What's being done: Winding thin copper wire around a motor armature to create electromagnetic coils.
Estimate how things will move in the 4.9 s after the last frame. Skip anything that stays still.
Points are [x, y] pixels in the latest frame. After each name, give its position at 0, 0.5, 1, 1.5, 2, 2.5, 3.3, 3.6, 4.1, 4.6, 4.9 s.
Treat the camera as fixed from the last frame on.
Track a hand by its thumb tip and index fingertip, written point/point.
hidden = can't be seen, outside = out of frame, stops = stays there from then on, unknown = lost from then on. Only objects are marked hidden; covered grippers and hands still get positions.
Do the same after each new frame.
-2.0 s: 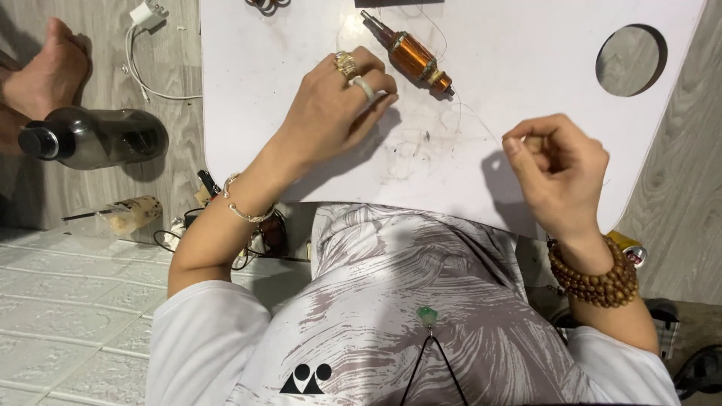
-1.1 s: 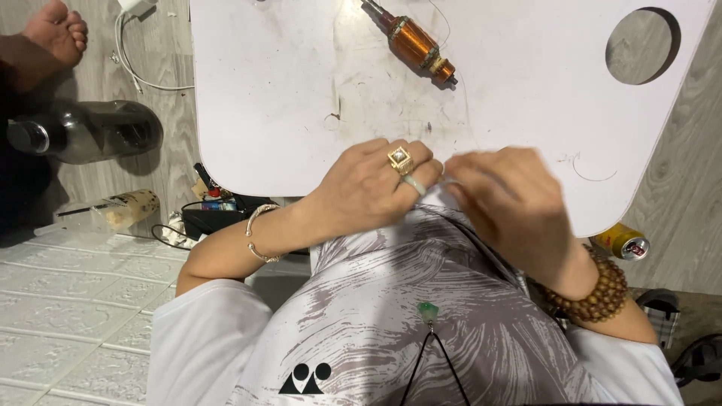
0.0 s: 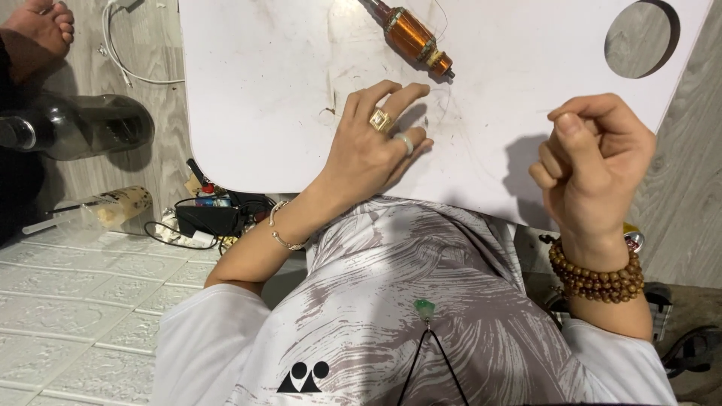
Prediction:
copper-wound motor armature: [408, 36] [408, 36] [408, 36] [408, 36] [408, 36] [423, 54] [420, 61] [421, 61] [420, 65] [433, 69] [441, 72]
thin copper wire strand: [496, 114] [446, 104] [441, 141] [432, 168] [456, 94] [457, 148] [450, 145] [450, 144] [466, 140] [461, 145] [457, 139]
left hand: [434, 139]/[413, 139] [387, 111]/[398, 108] [421, 107]/[417, 80] [416, 122]/[422, 122] [391, 88]/[398, 88] [420, 67]/[420, 29] [418, 78]/[419, 41] [418, 77]/[418, 39] [426, 83]/[416, 39] [473, 74]/[477, 69] [456, 93]/[460, 84]
right hand: [564, 117]/[557, 123] [467, 88]/[472, 86] [455, 98]/[460, 101] [440, 123]/[443, 116] [487, 86]/[489, 93] [478, 66]/[481, 64] [468, 76]/[473, 73] [467, 75]/[470, 73] [515, 57]/[518, 57] [491, 80]/[490, 82] [482, 90]/[483, 87]

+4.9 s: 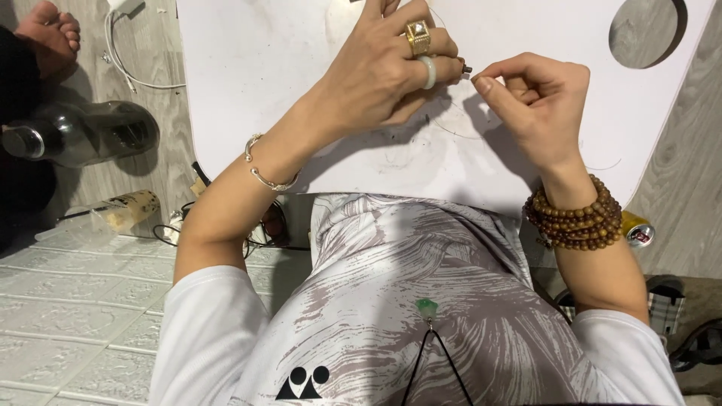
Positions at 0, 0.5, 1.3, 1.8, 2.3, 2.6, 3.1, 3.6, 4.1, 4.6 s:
copper-wound motor armature: [435, 64] [435, 64] [435, 63] [422, 57] [421, 56] [421, 58] [423, 61] [426, 61] stops
thin copper wire strand: [456, 133] [458, 124] [461, 141] [456, 153] [453, 149] [450, 148] [450, 150] [454, 152] stops
left hand: [452, 86]/[456, 76] [462, 72]/[463, 71] [437, 73]/[443, 60] [423, 69]/[415, 56] [417, 71]/[415, 53] [419, 72]/[418, 53] [426, 74]/[419, 56] [423, 73]/[425, 52] stops
right hand: [480, 81]/[481, 78] [474, 75]/[472, 72] [497, 55]/[493, 50] [455, 68]/[457, 65] [455, 64]/[457, 57] [454, 60]/[454, 58] [458, 65]/[460, 61] stops

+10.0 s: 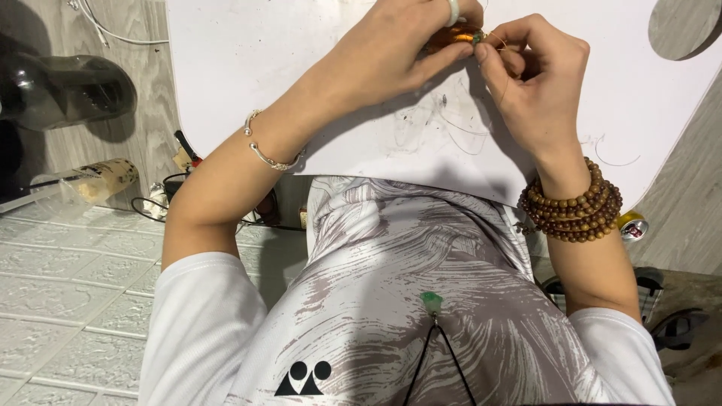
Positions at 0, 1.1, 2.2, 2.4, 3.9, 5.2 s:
copper-wound motor armature: [453, 37] [455, 35] [455, 41] [458, 44] [467, 47] [461, 36]
thin copper wire strand: [465, 131] [470, 131] [476, 120] [476, 123] [477, 137] [470, 120]
left hand: [467, 52]/[469, 29] [482, 48]/[478, 24] [474, 50]/[477, 37] [480, 50]/[482, 37] [489, 53]/[479, 46] [427, 52]/[441, 16]
right hand: [479, 47]/[486, 47] [482, 53]/[489, 48] [480, 54]/[487, 48] [486, 49]/[496, 46] [497, 51]/[507, 47] [489, 52]/[490, 40]

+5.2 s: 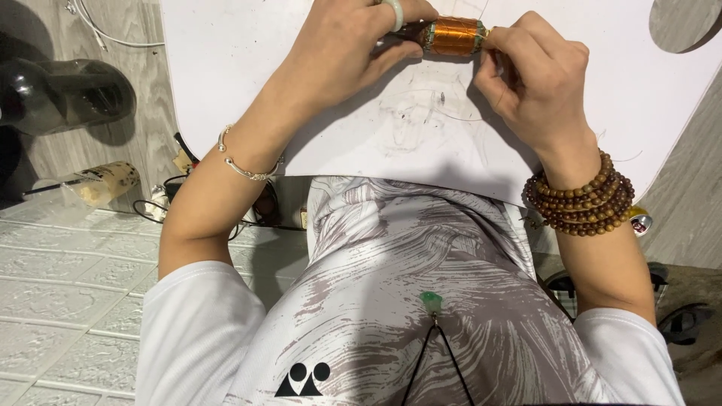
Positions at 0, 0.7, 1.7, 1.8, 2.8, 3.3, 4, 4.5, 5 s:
right hand: [482, 51]/[482, 39] [494, 47]/[497, 44] [489, 43]/[492, 38] [490, 43]/[491, 38] [492, 44]/[496, 42] [490, 44]/[497, 40] [492, 43]/[497, 37] [490, 42]/[496, 36] [487, 43]/[491, 42]

